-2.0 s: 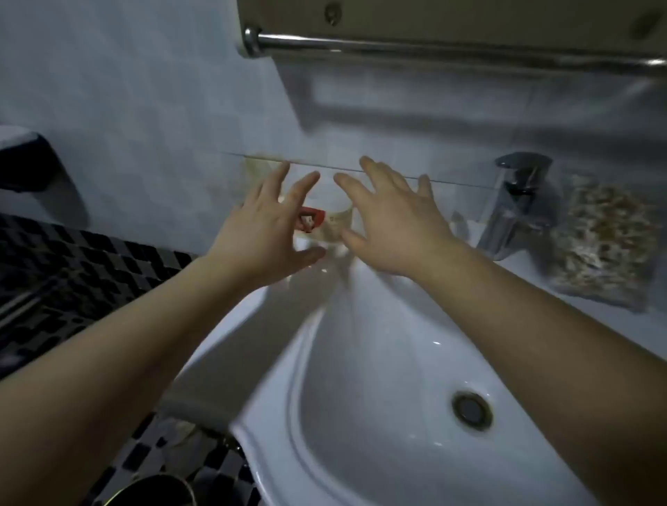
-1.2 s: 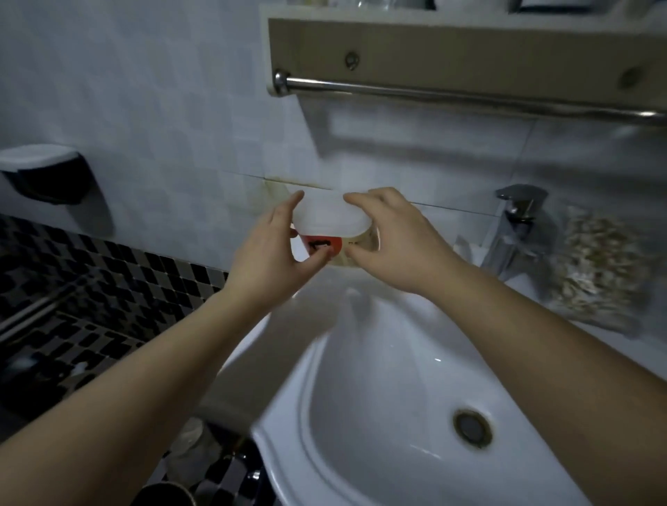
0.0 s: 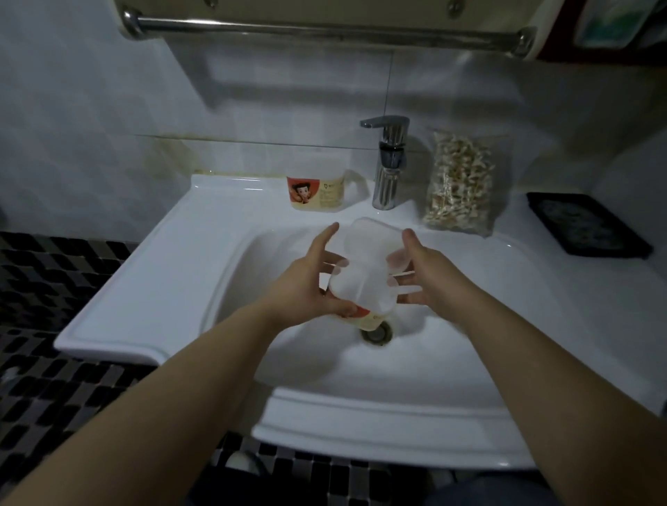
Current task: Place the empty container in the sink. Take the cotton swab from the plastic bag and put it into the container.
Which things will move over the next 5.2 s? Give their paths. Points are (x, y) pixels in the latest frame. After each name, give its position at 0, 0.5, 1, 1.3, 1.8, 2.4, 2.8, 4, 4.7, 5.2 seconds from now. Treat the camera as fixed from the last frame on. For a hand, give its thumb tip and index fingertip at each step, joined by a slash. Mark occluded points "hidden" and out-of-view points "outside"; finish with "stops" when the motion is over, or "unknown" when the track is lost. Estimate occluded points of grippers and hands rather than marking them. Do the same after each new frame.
clear plastic container with red and yellow label: (364, 292) (366, 307) (358, 313) (364, 319) (367, 324) stops
clear plastic bag of cotton swabs: (461, 183) (461, 183) (461, 183) (461, 183) (461, 183) (460, 181) (465, 197) (440, 298) (443, 304) (440, 304)
left hand: (358, 311)/(336, 222) (360, 328)/(356, 270) (350, 337)/(346, 271) (348, 340)/(346, 267) (362, 274)/(361, 232) (430, 231)/(427, 201) (423, 216)/(414, 195) (421, 253)/(421, 269) (433, 261)/(436, 267) (418, 255)/(413, 274)
right hand: (405, 232)/(387, 263) (405, 249)/(391, 279) (376, 287)/(377, 297) (377, 292)/(381, 305) (426, 233)/(437, 219) (433, 199)/(493, 172) (467, 219)/(509, 188) (450, 252)/(445, 256) (444, 253)/(451, 258) (444, 260)/(446, 260)

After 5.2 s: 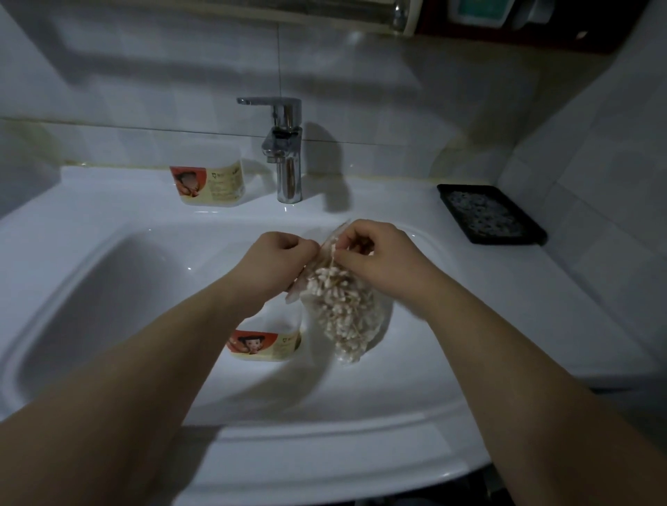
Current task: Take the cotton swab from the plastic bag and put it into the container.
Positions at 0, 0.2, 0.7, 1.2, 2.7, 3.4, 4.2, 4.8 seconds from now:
clear plastic bag of cotton swabs: (343, 303) (346, 304) (350, 304) (344, 305) (328, 299) (325, 295) (320, 298) (319, 297)
bunch of wooden cotton swabs: hidden hidden hidden hidden (329, 249) (329, 238) (321, 241) (319, 230)
left hand: (311, 248)/(309, 270) (321, 242)/(324, 266) (327, 245)/(334, 267) (336, 250)/(332, 269) (295, 238)/(313, 227) (310, 236)/(325, 230) (317, 231)/(314, 223) (325, 229)/(318, 215)
right hand: (336, 252)/(338, 252) (330, 234)/(346, 252) (339, 240)/(346, 256) (341, 243)/(343, 257) (339, 241)/(311, 231) (340, 236)/(326, 231) (325, 249)/(316, 234) (332, 231)/(331, 229)

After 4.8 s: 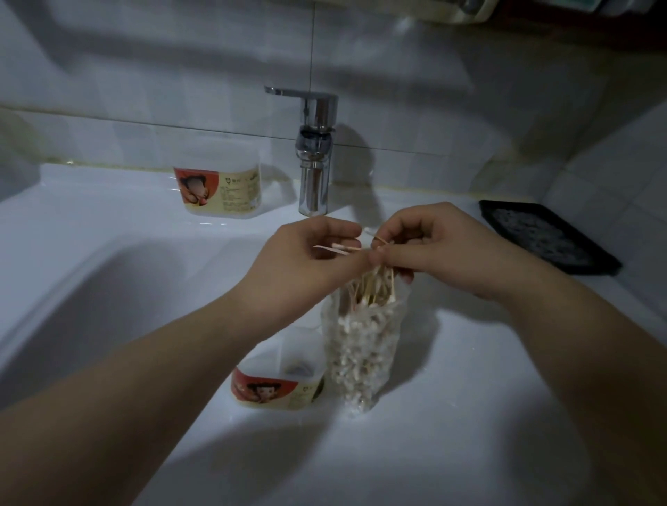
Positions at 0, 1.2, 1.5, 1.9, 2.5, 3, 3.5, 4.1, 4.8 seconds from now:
bunch of wooden cotton swabs: (362, 254) (383, 228) (368, 241) (347, 234) (336, 223) (347, 230) stops
left hand: (374, 254)/(361, 234) (353, 222)/(381, 243) (376, 253)/(385, 274) (349, 238)/(372, 260) (339, 234)/(361, 236) (352, 237)/(369, 266) (355, 237)/(373, 265) (357, 235)/(382, 260) (360, 242)/(376, 261)
right hand: (376, 254)/(376, 252) (397, 208)/(394, 199) (373, 230)/(369, 221) (403, 199)/(401, 187) (380, 244)/(357, 232) (374, 232)/(365, 201) (369, 226)/(368, 178) (357, 231)/(355, 205) (368, 214)/(354, 214)

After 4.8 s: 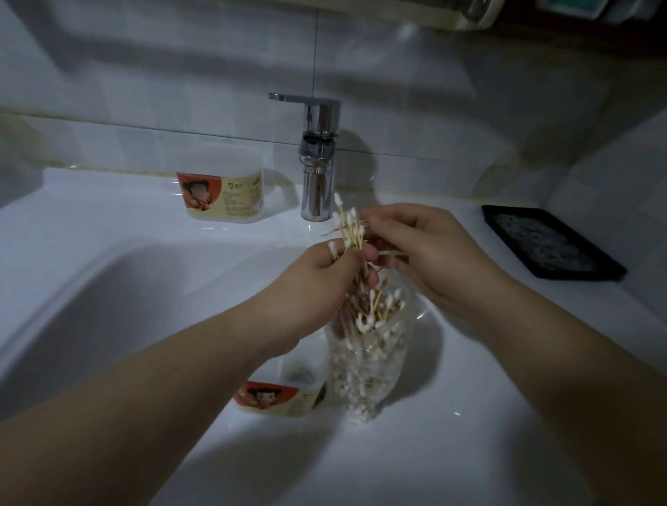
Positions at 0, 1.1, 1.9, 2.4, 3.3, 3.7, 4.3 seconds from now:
bunch of wooden cotton swabs: (351, 235) (365, 237) (343, 233) (304, 226) (341, 229) (344, 233) (318, 222)
left hand: (363, 248)/(379, 267) (371, 250)/(383, 278) (357, 223)/(374, 261) (312, 216)/(328, 217) (350, 229)/(361, 252) (359, 232)/(365, 259) (342, 204)/(344, 232)
right hand: (371, 220)/(357, 220) (375, 243)/(361, 177) (356, 250)/(339, 203) (335, 307)/(343, 297) (356, 232)/(362, 224) (363, 230)/(350, 217) (355, 315)/(349, 298)

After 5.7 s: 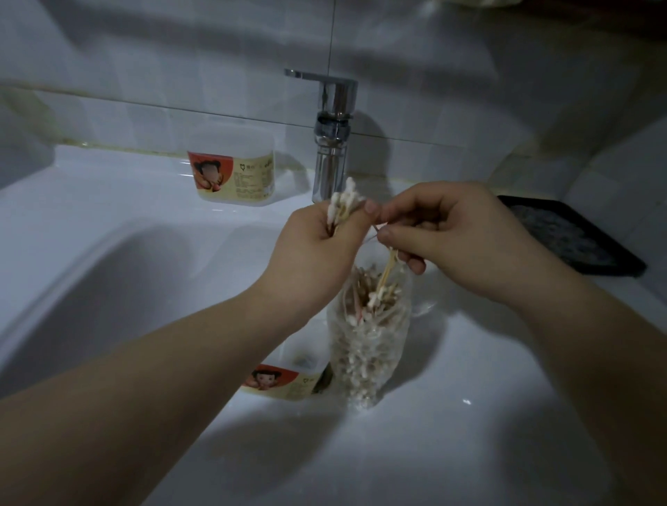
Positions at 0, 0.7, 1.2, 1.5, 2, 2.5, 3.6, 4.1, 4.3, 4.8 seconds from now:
bunch of wooden cotton swabs: (343, 210) (344, 207) (330, 206) (330, 206) (332, 206) (343, 212) (334, 204) (343, 206) (337, 201) (332, 206)
left hand: (367, 197)/(363, 231) (366, 198)/(365, 225) (347, 188)/(351, 216) (348, 187)/(351, 217) (350, 191)/(353, 219) (360, 197)/(360, 228) (352, 199)/(370, 217) (383, 205)/(381, 233) (368, 198)/(363, 226) (360, 193)/(346, 231)
right hand: (381, 234)/(376, 223) (393, 215)/(385, 180) (371, 327)/(353, 291) (372, 283)/(372, 284) (375, 282)/(368, 278) (395, 211)/(396, 225) (422, 178)/(408, 184) (391, 198)/(381, 176) (397, 202)/(376, 193) (385, 321)/(340, 303)

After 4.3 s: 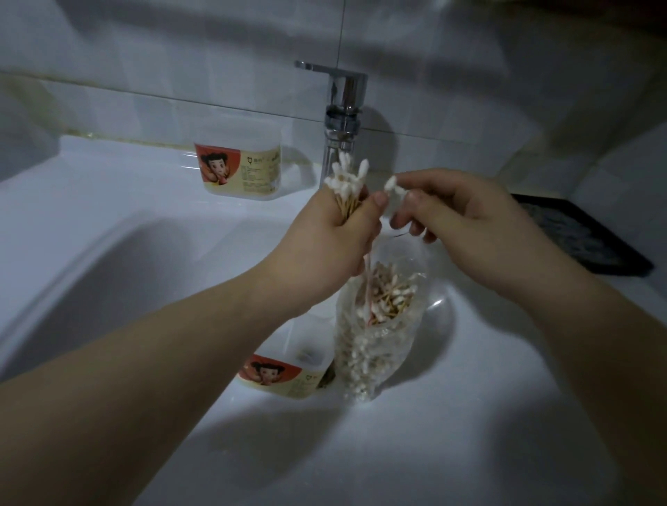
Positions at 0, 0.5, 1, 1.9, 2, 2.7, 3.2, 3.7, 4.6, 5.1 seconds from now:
bunch of wooden cotton swabs: (347, 195) (341, 200) (328, 184) (354, 203) (346, 195) (365, 207) (368, 217) (366, 224) (348, 230) (338, 215)
left hand: (378, 193)/(373, 221) (369, 187)/(355, 226) (354, 168)/(361, 216) (368, 208)/(385, 214) (365, 195)/(372, 214) (401, 216)/(407, 240) (403, 232)/(401, 253) (399, 224)/(396, 256) (371, 251)/(350, 255) (369, 234)/(350, 235)
right hand: (407, 197)/(386, 188) (393, 317)/(349, 298) (380, 231)/(368, 224) (410, 205)/(406, 187) (415, 200)/(413, 181) (406, 178)/(397, 150) (390, 202)/(376, 163) (390, 213)/(366, 180) (389, 280)/(369, 264) (375, 289)/(367, 290)

